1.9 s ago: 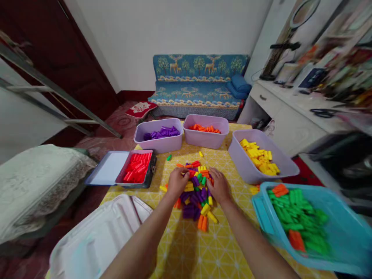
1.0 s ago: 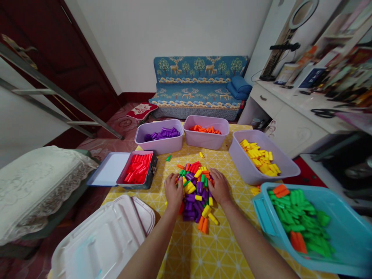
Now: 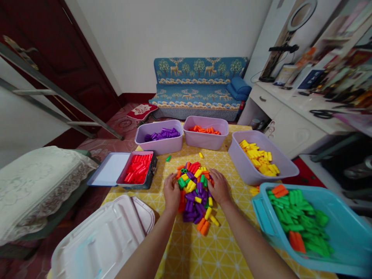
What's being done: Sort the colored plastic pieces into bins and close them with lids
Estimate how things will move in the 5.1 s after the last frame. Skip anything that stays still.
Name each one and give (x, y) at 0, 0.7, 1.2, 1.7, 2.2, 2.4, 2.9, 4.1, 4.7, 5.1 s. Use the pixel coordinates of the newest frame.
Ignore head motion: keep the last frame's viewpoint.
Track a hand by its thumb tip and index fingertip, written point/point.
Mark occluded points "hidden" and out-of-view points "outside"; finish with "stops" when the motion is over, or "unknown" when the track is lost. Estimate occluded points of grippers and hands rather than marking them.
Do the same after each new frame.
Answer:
left hand: (176, 182)/(178, 175) (178, 178)/(177, 170) (185, 179)/(184, 170) (184, 179)/(185, 172) stops

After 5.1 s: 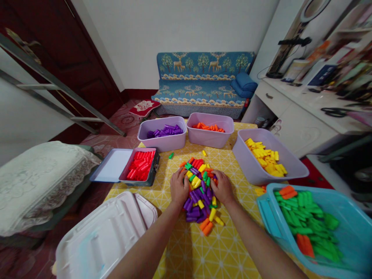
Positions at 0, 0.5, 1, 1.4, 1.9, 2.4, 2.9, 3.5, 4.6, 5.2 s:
yellow plastic piece: hidden hidden hidden hidden (203, 167) (204, 166) (230, 151) hidden hidden hidden
right hand: (213, 179)/(210, 173) (213, 180)/(210, 173) (213, 179)/(210, 173) (212, 179)/(212, 168) (213, 180)/(210, 170) (205, 168)/(206, 162) (233, 152)/(235, 151) (225, 177)/(224, 175) (302, 195)/(285, 179) (210, 170)/(208, 166)

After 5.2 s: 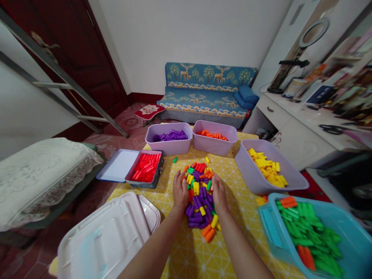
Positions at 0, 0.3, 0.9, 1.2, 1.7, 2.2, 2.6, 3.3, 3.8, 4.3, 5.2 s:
purple plastic piece: hidden hidden hidden hidden hidden (192, 172) (172, 129) hidden hidden hidden hidden
left hand: (183, 180)/(185, 173) (184, 179)/(186, 174) (186, 179)/(188, 175) (196, 188)/(201, 184) (205, 205)/(209, 196) (195, 175)/(198, 171) (177, 130)/(173, 123) (197, 184)/(211, 179) (207, 180)/(208, 182) (203, 174)/(207, 169) (182, 176)/(185, 173)
right hand: (214, 176)/(211, 172) (217, 176)/(213, 173) (214, 188)/(212, 178) stops

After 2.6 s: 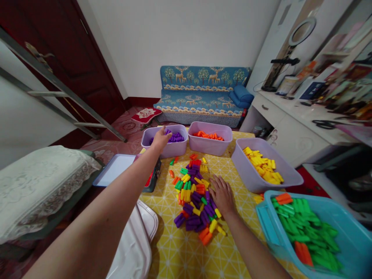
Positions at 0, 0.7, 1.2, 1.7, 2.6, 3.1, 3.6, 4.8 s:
left hand: (172, 133)/(168, 126) (194, 185)/(208, 179) (204, 181)/(205, 182) (199, 175)/(204, 170) (179, 179)/(182, 175) (178, 180)/(181, 178) stops
right hand: (211, 188)/(210, 179) (212, 188)/(210, 179) (214, 189)/(210, 180) (213, 188)/(211, 180) (212, 188)/(210, 180) (212, 188)/(210, 180) (213, 192)/(205, 185) (245, 173)/(246, 169)

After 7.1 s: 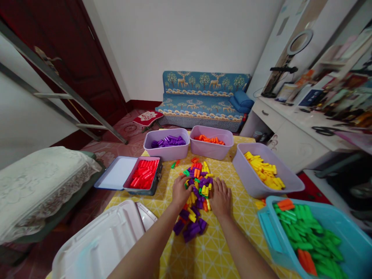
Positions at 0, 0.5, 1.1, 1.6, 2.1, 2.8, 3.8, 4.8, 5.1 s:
left hand: (191, 185)/(191, 178) (188, 180)/(189, 177) (184, 162)/(184, 159) (197, 201)/(208, 191) (198, 192)/(198, 184) (193, 191)/(198, 185) stops

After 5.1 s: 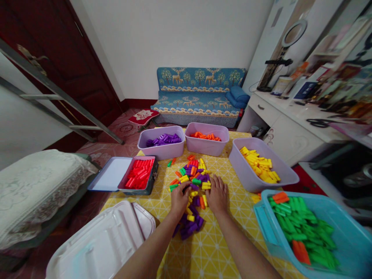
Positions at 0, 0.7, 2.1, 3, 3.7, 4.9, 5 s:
left hand: (190, 188)/(192, 183) (190, 188)/(193, 183) (190, 183)/(192, 180) (182, 184)/(182, 176) (182, 188)/(182, 180) (198, 179)/(199, 173) (196, 180)/(198, 174)

